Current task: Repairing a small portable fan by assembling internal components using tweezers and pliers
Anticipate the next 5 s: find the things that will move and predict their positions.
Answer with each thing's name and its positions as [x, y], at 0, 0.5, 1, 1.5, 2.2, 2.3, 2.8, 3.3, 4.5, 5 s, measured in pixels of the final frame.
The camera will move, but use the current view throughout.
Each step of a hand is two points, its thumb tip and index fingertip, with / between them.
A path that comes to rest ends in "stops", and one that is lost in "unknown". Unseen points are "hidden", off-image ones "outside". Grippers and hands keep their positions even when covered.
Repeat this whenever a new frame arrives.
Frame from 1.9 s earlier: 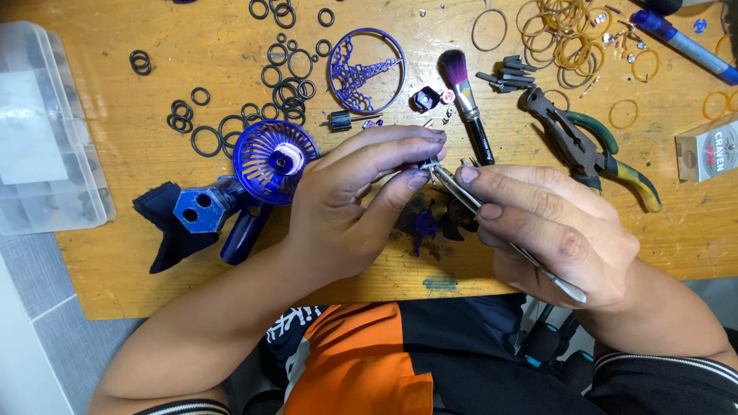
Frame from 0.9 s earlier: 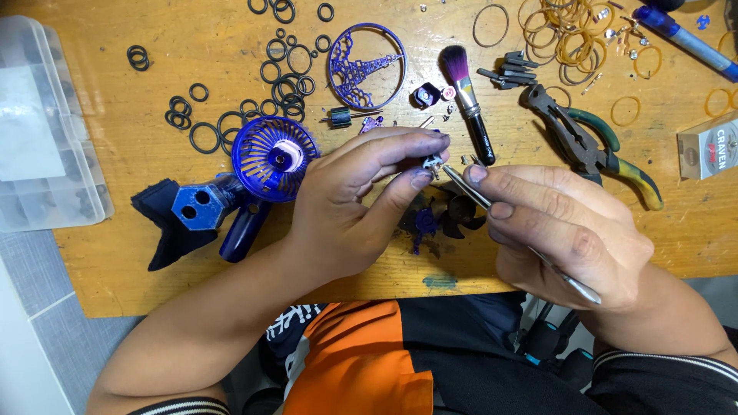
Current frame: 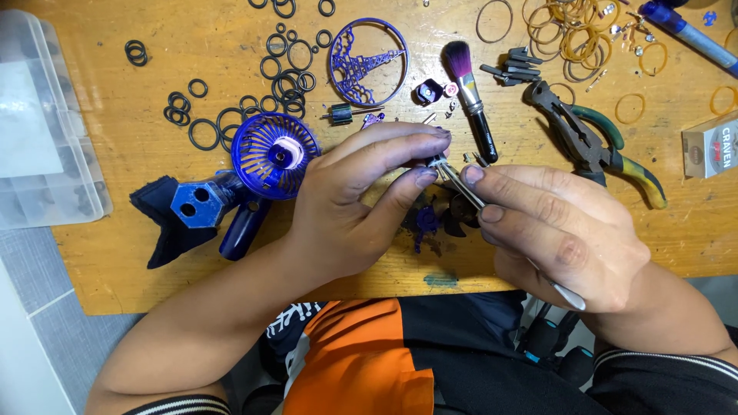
metal tweezers: [507, 233] [521, 227] [517, 236] [575, 179] [515, 165] [497, 166] [486, 164] [490, 180] [470, 161] [481, 161]
small motor rotor with copper winding: [436, 161] [432, 159] [426, 152] [422, 164] [424, 174] [416, 170] [425, 162] [433, 165] [410, 184] [404, 176]
left hand: [425, 170]/[443, 143] [419, 169]/[442, 143] [424, 167]/[427, 144] [415, 170]/[442, 151] [427, 181]/[434, 171] [420, 175]/[426, 167] [421, 177]/[422, 170] [428, 179]/[429, 176] [428, 183]/[430, 171] [402, 199]/[431, 187]
right hand: [491, 241]/[494, 217] [500, 226]/[504, 207] [496, 236]/[496, 217] [556, 182]/[551, 171] [518, 175]/[505, 154] [496, 181]/[490, 154] [487, 177]/[486, 154] [478, 185]/[472, 159] [477, 160]/[486, 164] [467, 185]/[480, 198]

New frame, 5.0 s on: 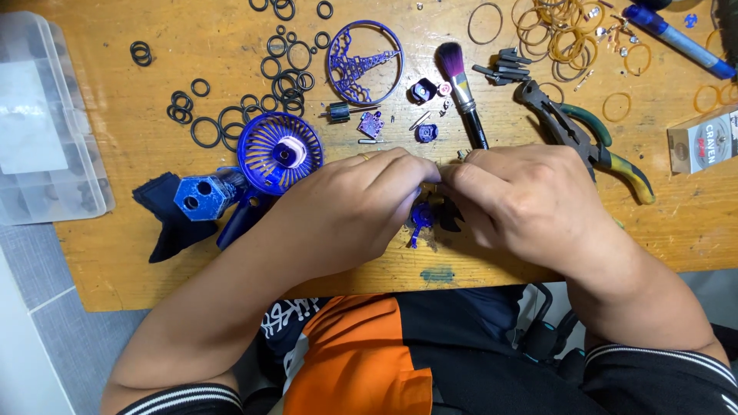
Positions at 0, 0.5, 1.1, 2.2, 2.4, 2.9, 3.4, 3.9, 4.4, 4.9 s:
metal tweezers: [474, 154] [484, 154] [456, 163] [445, 165] [460, 167] [435, 163] [438, 161] [457, 165] [433, 165] [458, 150]
small motor rotor with copper winding: [400, 168] [393, 159] [427, 160] [425, 163] [424, 162] [421, 160] [421, 158] [441, 165] [428, 170] [417, 174]
left hand: [398, 190]/[426, 179] [406, 163]/[415, 153] [419, 168]/[429, 155] [432, 175]/[431, 194] [430, 174]/[428, 201] [426, 174]/[429, 204] [430, 174]/[429, 209] [436, 183]/[446, 175] [414, 164]/[405, 169] [429, 182]/[432, 160]
right hand: [462, 178]/[474, 190] [479, 161]/[487, 142] [453, 173]/[445, 142] [448, 179]/[453, 154] [447, 176]/[461, 135] [457, 169]/[453, 158] [452, 170]/[449, 145] [465, 170]/[462, 159] [458, 166]/[456, 164] [465, 160]/[461, 150]

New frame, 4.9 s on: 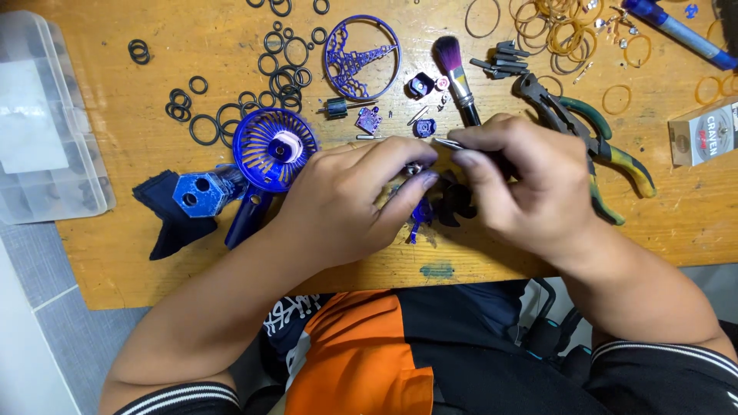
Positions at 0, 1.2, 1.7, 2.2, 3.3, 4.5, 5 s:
metal tweezers: [454, 145] [447, 145] [445, 173] hidden [438, 208] [442, 156] hidden
left hand: [425, 177]/[428, 155] [423, 170]/[423, 165] [415, 187]/[412, 176] [419, 202]/[418, 191] [424, 195]/[426, 192] [426, 197]/[428, 190] [425, 196]/[422, 195]
right hand: [461, 155]/[457, 145] [465, 153]/[464, 145] [466, 174]/[462, 166] [452, 184]/[462, 193] [454, 206]/[450, 203] [466, 166]/[466, 161] [465, 192]/[459, 191]

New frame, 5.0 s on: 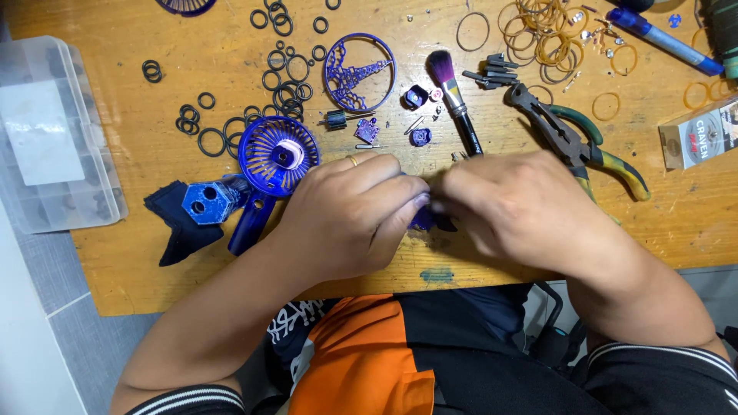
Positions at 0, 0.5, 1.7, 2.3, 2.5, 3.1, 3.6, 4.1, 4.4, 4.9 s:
metal tweezers: hidden hidden [441, 165] [428, 207] [443, 190] [425, 175] [428, 213] [444, 196] [443, 220] [436, 170]
left hand: [420, 201]/[417, 200] [417, 197]/[413, 199] [423, 205]/[412, 211] [419, 198]/[408, 201] [419, 204]/[414, 207] [419, 209]/[406, 212] [416, 203]/[406, 209] [416, 207]/[405, 213] [418, 210]/[407, 217] [418, 212]/[404, 219]
right hand: [459, 196]/[454, 196] [460, 202]/[455, 196] [451, 175]/[457, 170] [435, 204]/[453, 206] [453, 197]/[448, 190] [444, 183]/[453, 181] [438, 210]/[449, 212] [455, 202]/[451, 198] [455, 212]/[453, 212] [448, 185]/[455, 182]

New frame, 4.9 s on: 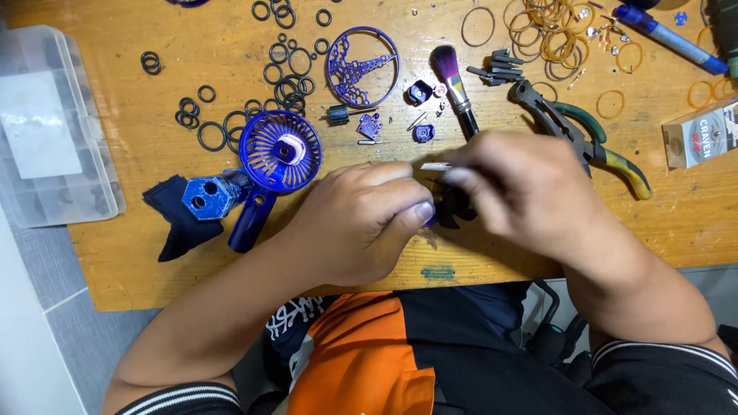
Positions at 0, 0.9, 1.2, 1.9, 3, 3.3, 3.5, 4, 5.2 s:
metal tweezers: [441, 167] [436, 171] [429, 176] [434, 219] [427, 172] [439, 211] [437, 156] [427, 174] [444, 205]
right hand: [452, 182]/[460, 179] [449, 179]/[455, 177] [449, 183]/[464, 185] [450, 216]/[446, 213] [448, 181]/[447, 176] [454, 219]/[444, 213] [455, 171]/[452, 159] [449, 179]/[452, 174] [455, 205]/[457, 204]

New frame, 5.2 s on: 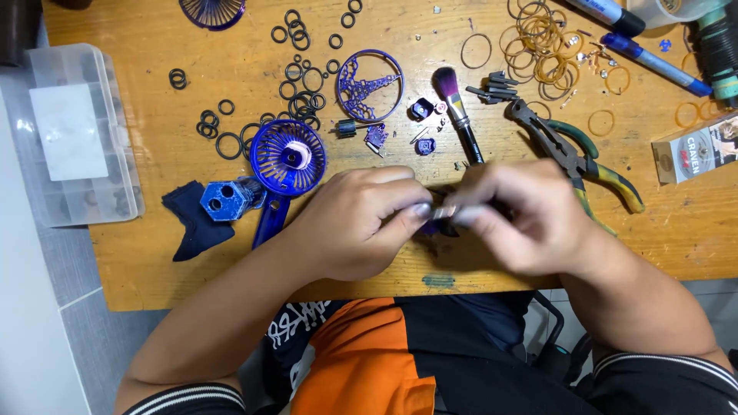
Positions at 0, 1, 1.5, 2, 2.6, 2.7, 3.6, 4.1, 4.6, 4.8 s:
metal tweezers: [445, 212] [439, 219] [444, 215] [445, 178] [430, 240] [441, 234] [440, 176] [429, 234] [430, 248] [438, 179]
right hand: [455, 211]/[458, 211] [452, 217]/[449, 218] [455, 213]/[456, 213] [457, 191]/[464, 192] [447, 234]/[451, 233] [454, 236]/[445, 236] [453, 192]/[459, 192] [446, 231]/[450, 231] [446, 242]/[445, 243] [452, 191]/[453, 190]

